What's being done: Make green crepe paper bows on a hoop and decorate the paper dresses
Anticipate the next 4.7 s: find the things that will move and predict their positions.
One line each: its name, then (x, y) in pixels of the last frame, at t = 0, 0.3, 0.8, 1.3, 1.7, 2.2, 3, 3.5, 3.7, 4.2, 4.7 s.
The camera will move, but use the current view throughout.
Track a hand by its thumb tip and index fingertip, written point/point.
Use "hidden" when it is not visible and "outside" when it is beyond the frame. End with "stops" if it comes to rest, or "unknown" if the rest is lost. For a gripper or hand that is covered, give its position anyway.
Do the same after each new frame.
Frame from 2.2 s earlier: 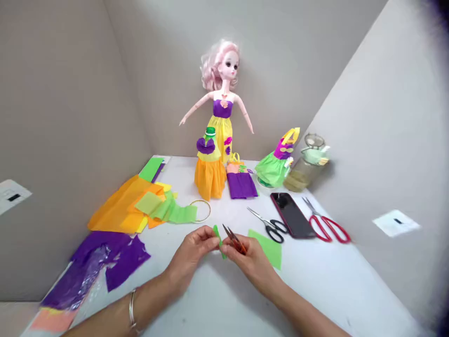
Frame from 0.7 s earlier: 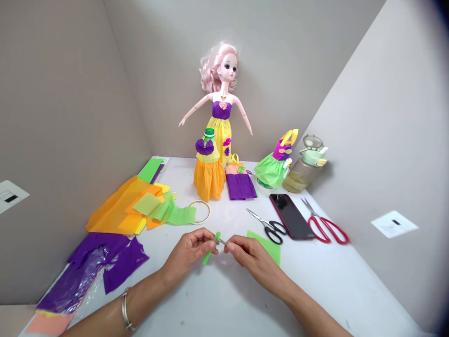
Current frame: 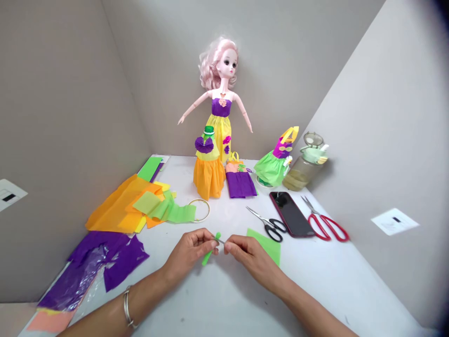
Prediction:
narrow folded green crepe paper strip: (212, 248) (210, 253) (217, 249) (216, 243) (218, 238) (211, 246) (213, 231) (215, 233) (215, 234) (214, 236) (202, 227)
orange-handled thread snips: (224, 243) (225, 238) (226, 244) (226, 242) (235, 235) (231, 245) (221, 240) (222, 238) (223, 238) (223, 237) (221, 281)
left hand: (218, 242)/(215, 248) (219, 241)/(215, 248) (221, 243)/(220, 249) (217, 236)/(215, 240) (211, 233)/(208, 239) (221, 249)/(218, 251) (210, 229)/(208, 235) (213, 233)/(211, 238) (214, 235)/(213, 240) (215, 236)/(212, 242) (204, 222)/(203, 225)
right hand: (225, 243)/(229, 259) (229, 237)/(228, 254) (212, 253)/(220, 260) (216, 252)/(223, 257) (225, 242)/(227, 249) (224, 251)/(228, 259) (223, 239)/(223, 256) (225, 236)/(225, 254) (224, 235)/(226, 255) (225, 235)/(230, 256) (222, 294)/(228, 293)

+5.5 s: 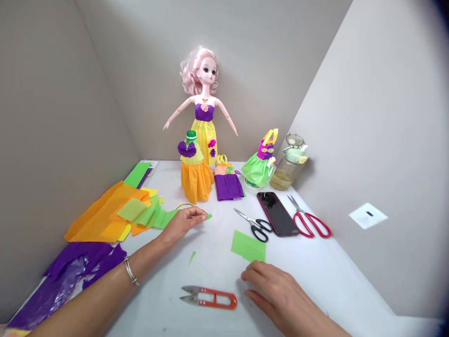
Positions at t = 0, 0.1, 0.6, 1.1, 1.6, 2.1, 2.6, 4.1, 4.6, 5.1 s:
narrow folded green crepe paper strip: (208, 217) (202, 215) (188, 220) (163, 213) (168, 217) (164, 213) (165, 214) (168, 216) (172, 219) (179, 223)
thin ring-shaped tape roll: (186, 210) (186, 210) (186, 210) (188, 225) (206, 235) (206, 236) (217, 250) stops
long crinkled green crepe paper piece: (161, 217) (161, 217) (161, 217) (160, 222) (149, 220) stops
tiny green paper sliver: (192, 256) (192, 256) (192, 256) (192, 256) (192, 256) (192, 256) (192, 256) (185, 242) hidden hidden
left hand: (207, 217)/(206, 218) (200, 213)/(200, 217) (186, 215)/(187, 216) (164, 208)/(164, 209) (167, 211)/(168, 212) (164, 209)/(164, 210) (165, 210)/(166, 211) (168, 213)/(168, 214) (172, 215)/(172, 217) (180, 219)/(180, 220)
right hand: (253, 287)/(245, 287) (245, 290)/(239, 297) (211, 231)/(213, 238) (202, 232)/(203, 237) (209, 231)/(206, 233) (210, 221)/(203, 226) (204, 230)/(202, 236) (196, 240)/(194, 244) outside unknown

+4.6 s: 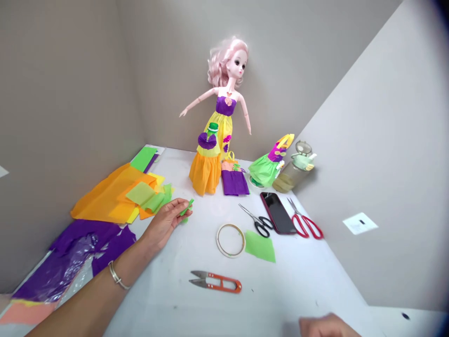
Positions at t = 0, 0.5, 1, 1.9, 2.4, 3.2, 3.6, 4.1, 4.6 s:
narrow folded green crepe paper strip: (187, 207) (194, 211) (201, 219) (212, 227) (209, 222) (216, 226) (214, 229) (207, 221) (214, 230)
thin ring-shaped tape roll: (231, 240) (231, 240) (231, 240) (231, 240) (231, 240) (231, 240) (231, 240) (227, 245) (226, 228)
left hand: (189, 202)/(187, 205) (196, 208)/(193, 209) (203, 214)/(201, 217) (212, 225)/(209, 230) (208, 221)/(206, 225) (213, 228)/(210, 232) (213, 230)/(210, 231) (208, 221)/(206, 221) (209, 232)/(210, 232)

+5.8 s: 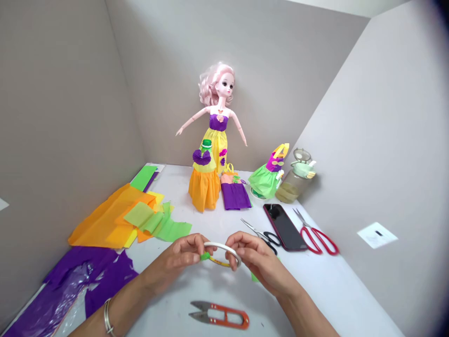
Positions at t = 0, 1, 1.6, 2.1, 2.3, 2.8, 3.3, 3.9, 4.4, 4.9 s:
narrow folded green crepe paper strip: (205, 256) (193, 243) (198, 240) (200, 244) (202, 245) (201, 244) (203, 243) (206, 277) (212, 260) (207, 240)
thin ring-shaped tape roll: (221, 255) (214, 246) (216, 244) (219, 247) (220, 248) (219, 248) (213, 248) (214, 263) (216, 262) (215, 249)
left hand: (199, 258)/(199, 256) (194, 242)/(193, 242) (197, 241)/(199, 235) (200, 243)/(203, 242) (201, 245)/(203, 244) (201, 245)/(203, 242) (200, 246)/(199, 247) (203, 280)/(209, 280) (208, 261)/(207, 262) (204, 243)/(203, 247)
right hand: (235, 248)/(227, 248) (234, 251)/(228, 245) (235, 236)/(227, 241) (235, 238)/(231, 246) (236, 240)/(235, 250) (235, 244)/(232, 249) (228, 258)/(220, 264) (228, 266)/(216, 276) (229, 250)/(219, 248) (226, 249)/(223, 252)

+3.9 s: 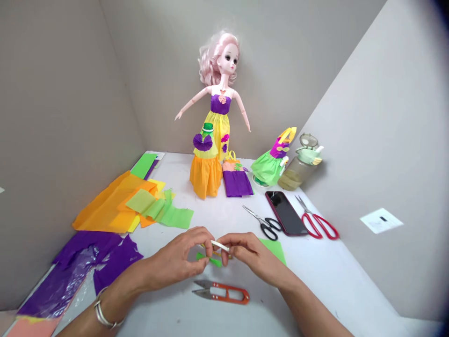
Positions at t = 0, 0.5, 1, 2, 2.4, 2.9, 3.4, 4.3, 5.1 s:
narrow folded green crepe paper strip: (209, 259) (215, 244) (210, 225) (204, 218) (203, 216) (207, 222) stops
thin ring-shaped tape roll: (217, 246) (219, 246) (218, 234) (208, 237) (211, 229) (214, 231) (212, 230) (211, 230) (215, 234)
left hand: (206, 262)/(212, 262) (210, 245)/(209, 246) (207, 228)/(205, 232) (201, 221)/(199, 225) (201, 220)/(199, 221) (205, 225)/(203, 230) (203, 225)/(203, 228) (204, 223)/(203, 226) (206, 226)/(206, 230)
right hand: (231, 249)/(219, 258) (232, 234)/(221, 233) (229, 234)/(226, 236) (216, 227)/(214, 227) (216, 230)/(210, 226) (211, 227)/(212, 228) (212, 225)/(210, 225) (214, 228)/(209, 231) (214, 231)/(213, 233)

